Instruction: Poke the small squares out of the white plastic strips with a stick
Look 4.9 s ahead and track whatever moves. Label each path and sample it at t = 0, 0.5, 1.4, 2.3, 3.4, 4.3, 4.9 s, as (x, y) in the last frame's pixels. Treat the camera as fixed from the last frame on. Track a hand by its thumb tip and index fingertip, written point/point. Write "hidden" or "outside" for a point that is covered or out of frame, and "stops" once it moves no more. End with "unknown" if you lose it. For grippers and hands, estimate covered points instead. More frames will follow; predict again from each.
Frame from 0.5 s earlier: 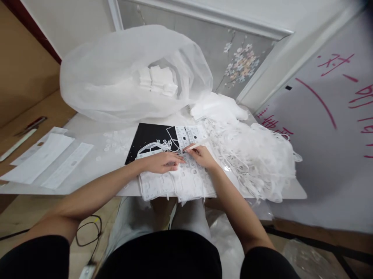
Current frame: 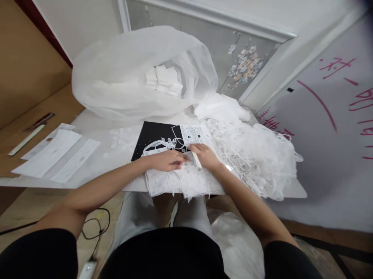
white stick tool: (196, 159) (329, 76) (214, 155) (209, 145) hidden (231, 159) (251, 133)
bunch of white plastic strips: (173, 169) (173, 165) (173, 165) (188, 171) (189, 169) (189, 172) (189, 174)
left hand: (183, 168)/(189, 166) (184, 162)/(188, 162) (186, 158)/(184, 157) (202, 165)/(206, 162) (203, 164)/(203, 165) (203, 168)/(204, 164) (204, 168)/(201, 168)
right hand: (192, 151)/(189, 148) (276, 99)/(267, 101) (200, 155)/(199, 156) (205, 147)/(200, 148) unknown

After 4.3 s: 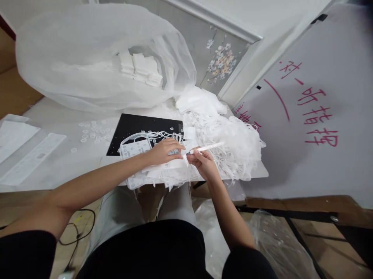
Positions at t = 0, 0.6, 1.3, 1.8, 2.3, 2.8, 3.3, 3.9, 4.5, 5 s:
white stick tool: (207, 147) (224, 123) (197, 137) (201, 137) (283, 79) (194, 139) (205, 140) (218, 147) (175, 129) (173, 170)
bunch of white plastic strips: (169, 163) (169, 164) (170, 165) (169, 165) (167, 165) (163, 161) (162, 163) (151, 138) (160, 137) (152, 161)
left hand: (183, 158)/(183, 154) (183, 157)/(181, 158) (181, 158)/(186, 155) (181, 158)/(186, 154) (182, 154)/(182, 156) (179, 153)/(182, 153) (179, 153)/(180, 153) (164, 123)/(161, 121) (161, 137)/(165, 131) (139, 162)/(142, 154)
right hand: (194, 150)/(191, 152) (204, 120)/(200, 119) (194, 138)/(189, 139) (196, 135)/(191, 132) (263, 89)/(253, 88) (190, 139)/(190, 143) (191, 143)/(189, 145) (198, 146)/(193, 142) (167, 121)/(169, 122) (169, 163)/(169, 158)

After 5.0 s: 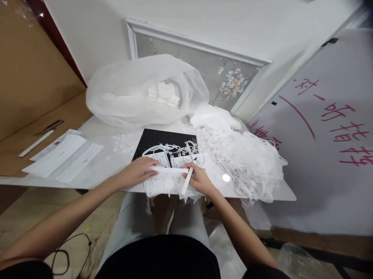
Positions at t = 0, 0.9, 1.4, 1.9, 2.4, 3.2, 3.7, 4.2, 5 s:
white stick tool: (187, 181) (191, 181) (185, 173) (95, 144) (107, 156) (197, 157) (202, 132) (172, 151) (171, 163)
bunch of white plastic strips: (169, 170) (168, 170) (162, 165) (79, 163) stops
sheet of joined printed plastic strips: (178, 178) (178, 178) (178, 178) (178, 178) (178, 178) (175, 172) (177, 152) (173, 144) (171, 143)
left hand: (157, 171)/(160, 164) (158, 170)/(163, 156) (143, 168)/(152, 161) (64, 170)/(70, 165) (62, 173)/(62, 168) (162, 148)/(158, 145) (165, 140)/(166, 135) (153, 158)/(157, 148) (153, 159)/(156, 149)
right hand: (184, 173)/(184, 169) (182, 175)/(186, 170) (173, 164)/(179, 162) (92, 142)/(94, 140) (98, 151)/(101, 144) (189, 150)/(196, 148) (196, 122)/(185, 124) (157, 152)/(157, 153) (155, 159)/(152, 159)

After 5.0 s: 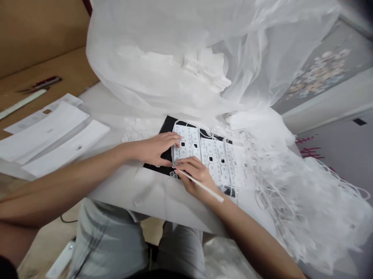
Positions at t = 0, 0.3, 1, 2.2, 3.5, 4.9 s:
white stick tool: (201, 185) (205, 169) (215, 161) (217, 161) (203, 167) (338, 172)
left hand: (172, 164)/(178, 150) (176, 160)/(182, 153) (180, 157)/(179, 159) (180, 157)/(182, 160) (176, 158)/(172, 162) (153, 151)/(150, 150)
right hand: (178, 171)/(173, 169) (185, 161)/(180, 160) (189, 156)/(186, 157) (193, 156)/(186, 156) (181, 162)/(178, 163) (311, 145)/(302, 144)

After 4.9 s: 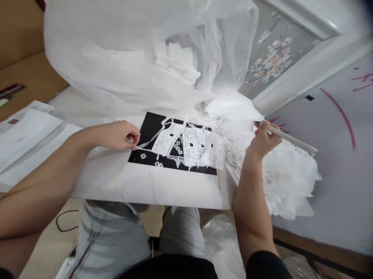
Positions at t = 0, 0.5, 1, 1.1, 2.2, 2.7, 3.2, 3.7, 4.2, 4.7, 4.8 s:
white stick tool: (288, 138) (202, 140) (181, 150) (186, 148) (180, 158) (265, 130) (278, 135) (233, 125) (227, 137) (213, 148) (217, 147)
sheet of joined printed plastic strips: (189, 144) (185, 147) (189, 144) (189, 144) (186, 146) (192, 145) (201, 147) (217, 152) (213, 154) stops
white plastic strip with square hole: hidden hidden hidden hidden hidden hidden hidden hidden (200, 134) (195, 125) (194, 125)
left hand: (136, 146)/(133, 146) (156, 158)/(152, 157) (148, 156)/(149, 159) (148, 156)/(149, 160) (146, 159)/(147, 163) (129, 151)/(128, 153) (145, 136)/(139, 131) (186, 148)/(195, 139) (193, 141)/(192, 142) (192, 110)/(185, 114) (190, 107)/(182, 114)
right hand: (269, 120)/(263, 121) (182, 142)/(180, 145) (162, 151)/(160, 153) (163, 150)/(161, 153) (160, 155)/(154, 156) (242, 119)/(238, 119) (251, 119)/(244, 119) (225, 120)/(217, 123) (220, 125)/(214, 125) (195, 144)/(197, 132) (196, 145)/(196, 134)

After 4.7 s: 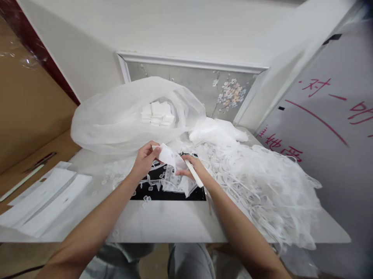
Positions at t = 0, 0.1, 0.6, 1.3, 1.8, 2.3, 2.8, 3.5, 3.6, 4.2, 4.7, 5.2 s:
white stick tool: (194, 173) (194, 172) (195, 171) (188, 177) (200, 169) (202, 167) (191, 163) (189, 178) (189, 179) (188, 184) (189, 192) (190, 171)
sheet of joined printed plastic strips: (178, 180) (178, 180) (178, 180) (178, 180) (178, 180) (184, 173) (183, 168) (183, 168) (183, 168) (183, 168) (183, 168) (183, 165)
white plastic strip with square hole: (171, 157) (169, 157) (167, 163) (168, 165) (148, 159) (127, 197) (142, 208) (139, 214) (139, 215) (139, 219) (138, 241) (155, 210)
left hand: (161, 147)/(161, 150) (159, 146)/(158, 150) (160, 150)/(151, 150) (156, 163)/(153, 164) (140, 145)/(139, 146) (150, 179)/(161, 172) (160, 193)/(171, 183) (158, 197)/(171, 188) (157, 197)/(172, 187) (158, 199)/(172, 187) (160, 203)/(172, 190) (172, 177)/(176, 172)
right hand: (175, 173)/(178, 161) (174, 173)/(176, 163) (175, 170)/(178, 168) (184, 168)/(183, 167) (185, 162)/(192, 164) (204, 163)/(204, 160) (199, 152)/(188, 159) (176, 183)/(176, 183) (176, 183)/(175, 183) (176, 184)/(173, 186) (177, 185)/(173, 186) (181, 171)/(181, 173)

